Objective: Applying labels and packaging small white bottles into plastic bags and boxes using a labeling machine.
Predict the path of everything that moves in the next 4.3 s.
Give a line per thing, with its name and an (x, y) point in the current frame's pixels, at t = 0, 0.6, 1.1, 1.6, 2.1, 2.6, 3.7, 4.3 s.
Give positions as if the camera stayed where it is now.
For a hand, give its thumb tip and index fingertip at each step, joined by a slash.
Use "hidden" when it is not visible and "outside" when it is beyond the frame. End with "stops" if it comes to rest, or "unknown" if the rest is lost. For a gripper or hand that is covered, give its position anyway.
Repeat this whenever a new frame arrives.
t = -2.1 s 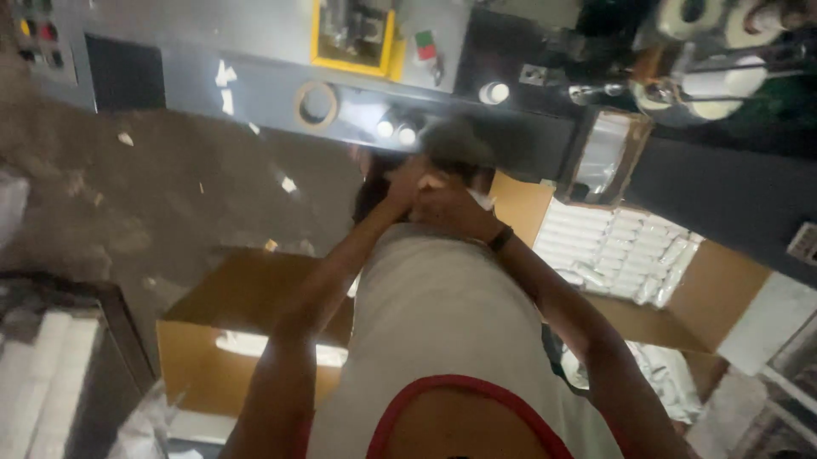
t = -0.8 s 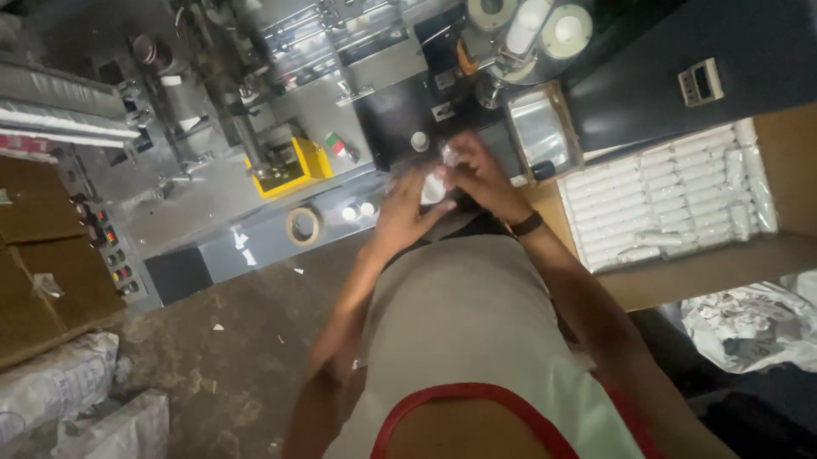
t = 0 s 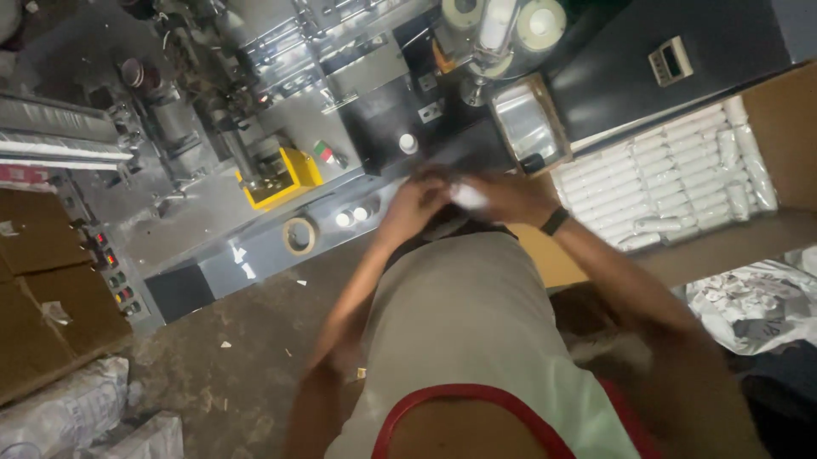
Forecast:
white cup stack: (497, 22) outside (380, 122) (410, 136) (380, 163) (398, 201) (369, 205) (369, 206)
short white cup stack: hidden hidden hidden hidden hidden (368, 258) (383, 249) (388, 236)
left hand: (449, 190)/(443, 183) (421, 215)/(415, 200) (324, 137)/(358, 114) (354, 206)/(359, 208) (350, 184)/(367, 175) (360, 251)/(348, 249) (370, 246)/(374, 248) (366, 235)/(382, 234)
right hand: (476, 208)/(465, 177) (516, 6)/outside (379, 160)/(361, 120) (398, 151)/(402, 135) (368, 173)/(363, 143) (388, 212)/(383, 193) (362, 217)/(357, 199) (387, 232)/(386, 227)

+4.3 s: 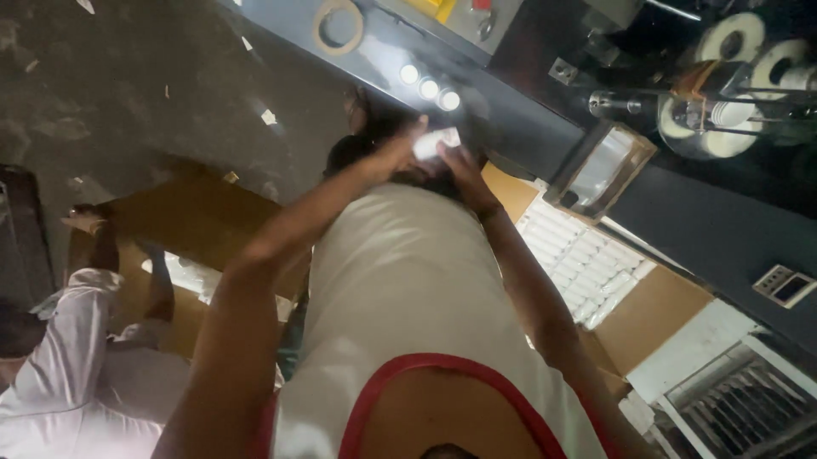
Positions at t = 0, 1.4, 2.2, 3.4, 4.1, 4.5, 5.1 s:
short white cup stack: (437, 143) (511, 96) stops
clear plastic bag: hidden (607, 170) (567, 115) (565, 120) (514, 128) (471, 95) (447, 89)
left hand: (426, 123)/(430, 132) (586, 174)/(584, 158) (554, 140)/(532, 143) (486, 109)/(476, 130) (492, 145)/(482, 141) (466, 97)/(457, 95) (438, 132)/(447, 116)
right hand: (448, 144)/(448, 137) (620, 178)/(618, 177) (590, 141)/(583, 139) (659, 137)/(675, 139) (525, 146)/(522, 137) (492, 138)/(489, 136) (467, 106)/(463, 94)

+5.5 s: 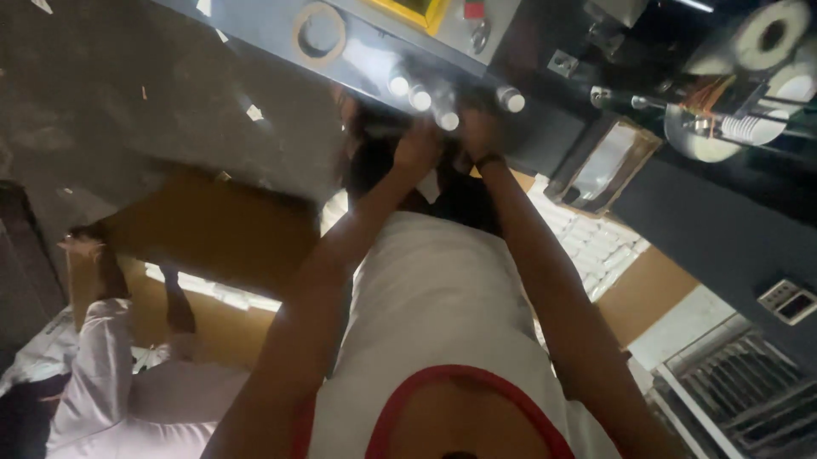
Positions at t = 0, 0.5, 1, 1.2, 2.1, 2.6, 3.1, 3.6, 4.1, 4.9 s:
white cup stack: (447, 117) (478, 145) (533, 195) (561, 198) hidden hidden hidden hidden hidden hidden
clear plastic bag: (446, 130) (463, 191) (538, 193) (551, 212) hidden hidden hidden hidden hidden hidden
clear plastic bag: hidden hidden hidden hidden (654, 182) (617, 201) (535, 191) (477, 169) (458, 199) (417, 134)
left hand: (437, 151)/(434, 133) (460, 175)/(465, 159) (575, 164)/(583, 142) (569, 171)/(566, 167) (539, 201)/(537, 181) (550, 193)/(565, 191) (506, 208)/(524, 196) (403, 159)/(406, 169) (447, 191)/(449, 192) (410, 155)/(421, 125)
right hand: (460, 117)/(458, 108) (454, 197)/(460, 192) (581, 170)/(571, 156) (552, 206)/(586, 159) (646, 186)/(640, 183) (674, 231)/(676, 222) (509, 207)/(546, 165) (537, 201)/(546, 180) (461, 207)/(458, 202) (431, 115)/(428, 96)

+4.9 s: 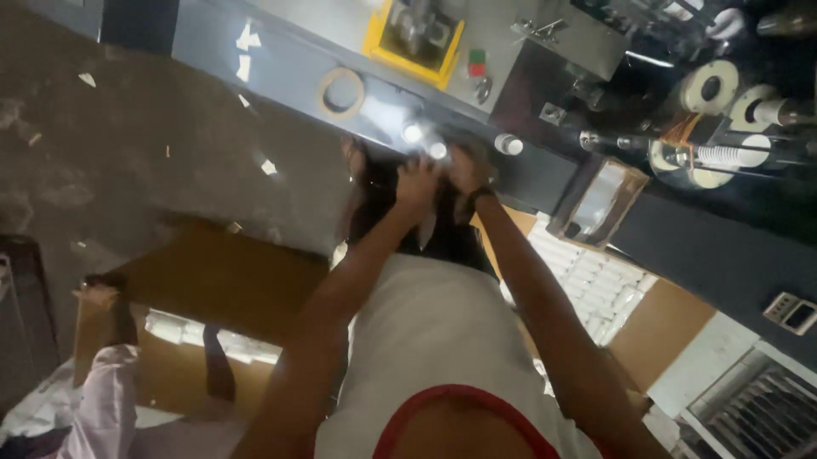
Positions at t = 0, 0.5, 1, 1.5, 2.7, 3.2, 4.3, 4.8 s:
white cup stack: (437, 150) (474, 175) (530, 212) hidden hidden hidden hidden hidden
clear plastic bag: (435, 172) (440, 217) (548, 213) hidden hidden hidden hidden hidden
white cup stack: (733, 157) (733, 157) (733, 157) (733, 157) (586, 188) (510, 147) (441, 141) (436, 135)
left hand: (429, 191)/(439, 164) (446, 198)/(454, 185) (560, 181)/(562, 172) (519, 181)/(522, 151) (529, 217)/(555, 167) (420, 172)/(407, 159) (400, 166)/(397, 168) (401, 168)/(395, 168)
right hand: (449, 154)/(446, 139) (444, 224)/(441, 215) (585, 194)/(584, 176) (687, 231)/(720, 214) (609, 216)/(628, 169) (490, 155)/(504, 137) (441, 152)/(445, 126) (436, 163)/(440, 147)

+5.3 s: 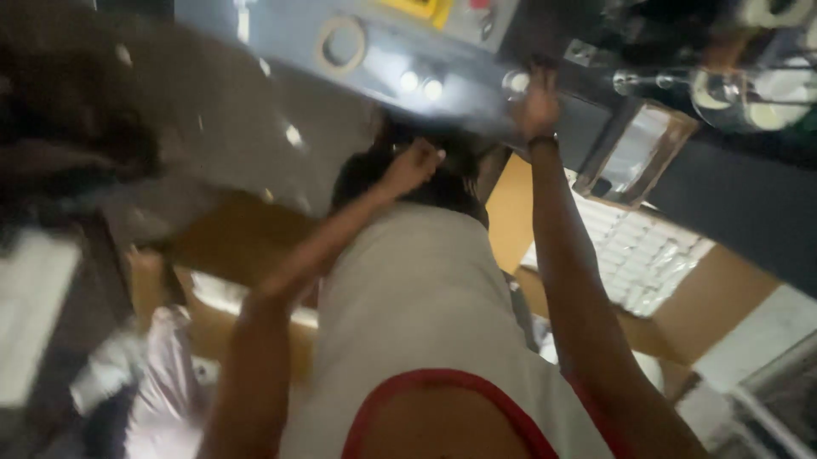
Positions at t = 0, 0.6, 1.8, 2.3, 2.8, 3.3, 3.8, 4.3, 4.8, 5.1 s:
white cup stack: (410, 80) (410, 80) (410, 80) (410, 80) (410, 80) (410, 80) (410, 80) (431, 90) (472, 100) (480, 95)
white cup stack: (433, 88) (433, 88) (433, 88) (435, 88) (459, 112) (498, 151) (538, 178) hidden hidden hidden
clear plastic bag: hidden (502, 127) (465, 144) (436, 100) (437, 154) (511, 143) (538, 176) hidden hidden hidden
few nested white cups: hidden hidden hidden hidden hidden hidden hidden outside (648, 95) (561, 98)
left hand: (444, 153)/(436, 156) (482, 111)/(483, 113) (459, 159)/(458, 160) (426, 127)/(429, 115) (423, 152)/(421, 140) (520, 112)/(522, 88) (518, 164)/(515, 159) (437, 110)/(429, 81) (461, 106)/(460, 91) (431, 116)/(424, 100)
right hand: (512, 96)/(536, 64) (523, 154)/(518, 145) (471, 176)/(457, 168) (450, 96)/(444, 75) (442, 156)/(439, 158) (555, 116)/(550, 101) (539, 195)/(551, 157) (774, 102)/outside unknown

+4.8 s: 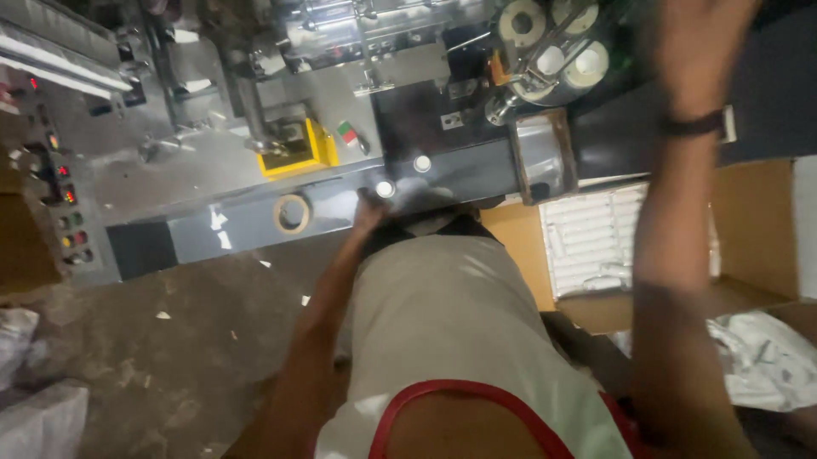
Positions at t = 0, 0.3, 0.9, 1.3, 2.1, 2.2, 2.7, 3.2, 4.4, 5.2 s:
short white cup stack: (423, 163) (423, 163) (423, 163) (412, 159) (407, 184) stops
few nested white cups: (472, 114) (421, 150) (417, 144) hidden hidden hidden hidden hidden hidden hidden
clear plastic bag: hidden hidden hidden hidden (412, 213) (412, 202) (409, 200) (417, 234) (410, 245) (425, 241)
left hand: (391, 200)/(383, 191) (373, 219)/(363, 212) (362, 247)/(352, 241) (360, 256)/(354, 256) (405, 210)/(407, 211) (388, 199)/(392, 201) (387, 212)/(386, 214) (409, 245)/(412, 234) (406, 240)/(406, 240) (413, 241)/(410, 246)

